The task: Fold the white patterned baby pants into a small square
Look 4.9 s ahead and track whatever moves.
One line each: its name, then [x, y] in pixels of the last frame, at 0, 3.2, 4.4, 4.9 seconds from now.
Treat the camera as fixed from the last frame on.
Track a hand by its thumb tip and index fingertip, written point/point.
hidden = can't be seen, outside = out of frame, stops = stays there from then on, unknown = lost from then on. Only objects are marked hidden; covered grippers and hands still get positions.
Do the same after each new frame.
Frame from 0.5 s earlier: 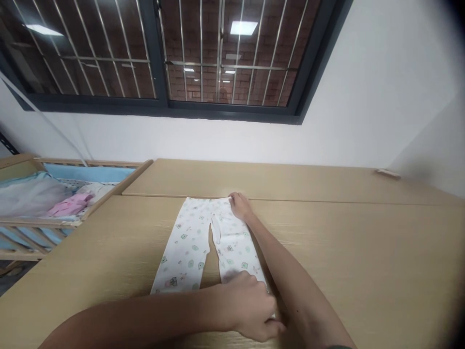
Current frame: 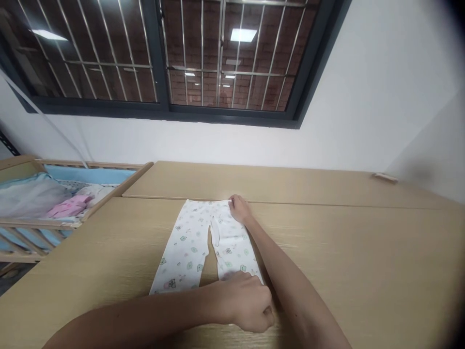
white patterned baby pants: [211, 242] [190, 263] [190, 263] [203, 287]
right hand: [231, 201]/[230, 200] [185, 215]/[182, 204] outside/[194, 304] [221, 344]/[208, 330]

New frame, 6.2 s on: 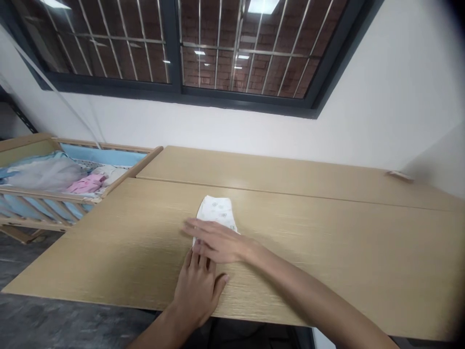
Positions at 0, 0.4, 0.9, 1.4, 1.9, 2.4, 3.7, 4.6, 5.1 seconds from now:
white patterned baby pants: [217, 217] [217, 217] [217, 217] [217, 217] [219, 209] [218, 206] stops
left hand: [224, 273]/[214, 253] [223, 269]/[216, 245] [223, 269]/[216, 244] [192, 256]/[210, 245] [206, 214]/[203, 221] [209, 208]/[207, 201] [216, 218]/[209, 198] [211, 207]/[214, 206] [212, 205]/[208, 198]
right hand: [195, 248]/[182, 229] [203, 232]/[195, 217] [210, 207]/[205, 194] [219, 207]/[214, 201] [227, 237]/[220, 223] [229, 207]/[228, 211] [221, 213]/[225, 197] [230, 214]/[223, 200] [223, 189]/[230, 180]

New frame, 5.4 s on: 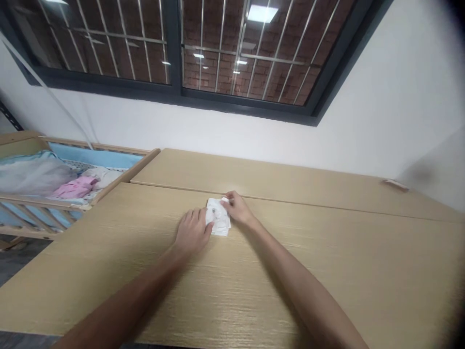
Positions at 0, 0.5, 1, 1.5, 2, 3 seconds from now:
left hand: [211, 221]/[208, 214] [230, 250]/[230, 237] [230, 249]/[227, 227] [223, 235]/[225, 227] [210, 223]/[203, 225] [210, 223]/[206, 226]
right hand: [222, 200]/[225, 195] [208, 232]/[196, 222] [220, 203]/[215, 194] [230, 196]/[225, 192] [225, 204]/[223, 203] [225, 205]/[224, 203]

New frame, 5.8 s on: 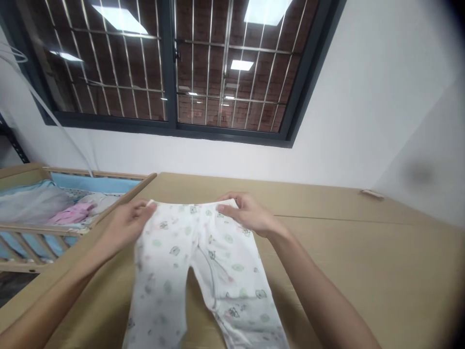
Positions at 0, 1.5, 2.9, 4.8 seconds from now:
white patterned baby pants: [203, 262] [208, 250] [215, 242] [174, 236]
left hand: [163, 207]/[159, 216] [191, 207]/[190, 209] [261, 310]/[253, 301] [170, 325]/[176, 303]
right hand: [216, 207]/[218, 208] [226, 209]/[228, 209] [228, 208]/[229, 208] [141, 288]/[135, 265]

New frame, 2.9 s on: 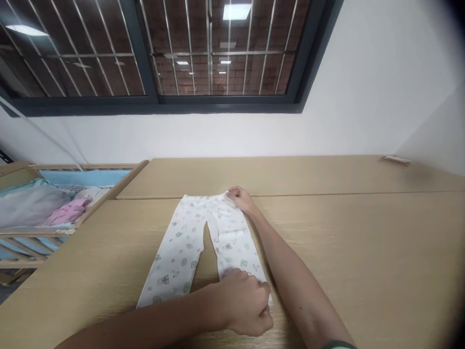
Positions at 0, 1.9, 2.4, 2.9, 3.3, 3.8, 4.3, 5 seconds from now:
white patterned baby pants: [206, 242] [118, 265] [118, 265] [118, 265] [118, 265] [139, 275] [129, 301] [186, 251]
left hand: [268, 314]/[259, 300] [161, 336]/[167, 312] [169, 339]/[175, 312] [174, 337]/[177, 310] [177, 330]/[184, 308] unknown
right hand: [227, 193]/[229, 192] [117, 305]/[114, 275] [156, 265]/[152, 242] [179, 209]/[179, 197] [184, 213]/[179, 201] outside [182, 343]/[182, 336] [198, 216]/[198, 217]

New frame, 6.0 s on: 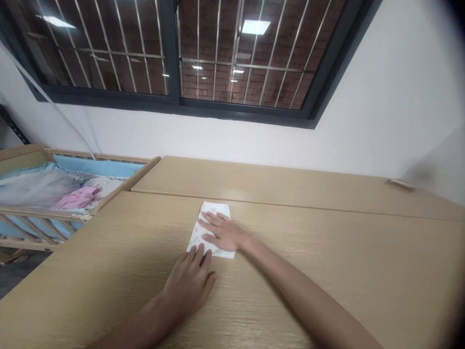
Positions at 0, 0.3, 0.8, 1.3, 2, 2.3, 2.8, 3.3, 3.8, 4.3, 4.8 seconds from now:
left hand: [213, 272]/[211, 254] [212, 266]/[210, 255] [200, 249]/[207, 249] [187, 247]/[203, 242] [192, 243]/[203, 242] unknown
right hand: [203, 236]/[196, 221] [212, 216]/[211, 202] [215, 214]/[213, 202] [215, 215]/[213, 203] [210, 243]/[207, 216] [221, 259]/[210, 246] [224, 240]/[219, 241] [224, 215]/[226, 213] [207, 238]/[206, 213] [213, 233]/[217, 214] [219, 236]/[219, 216]

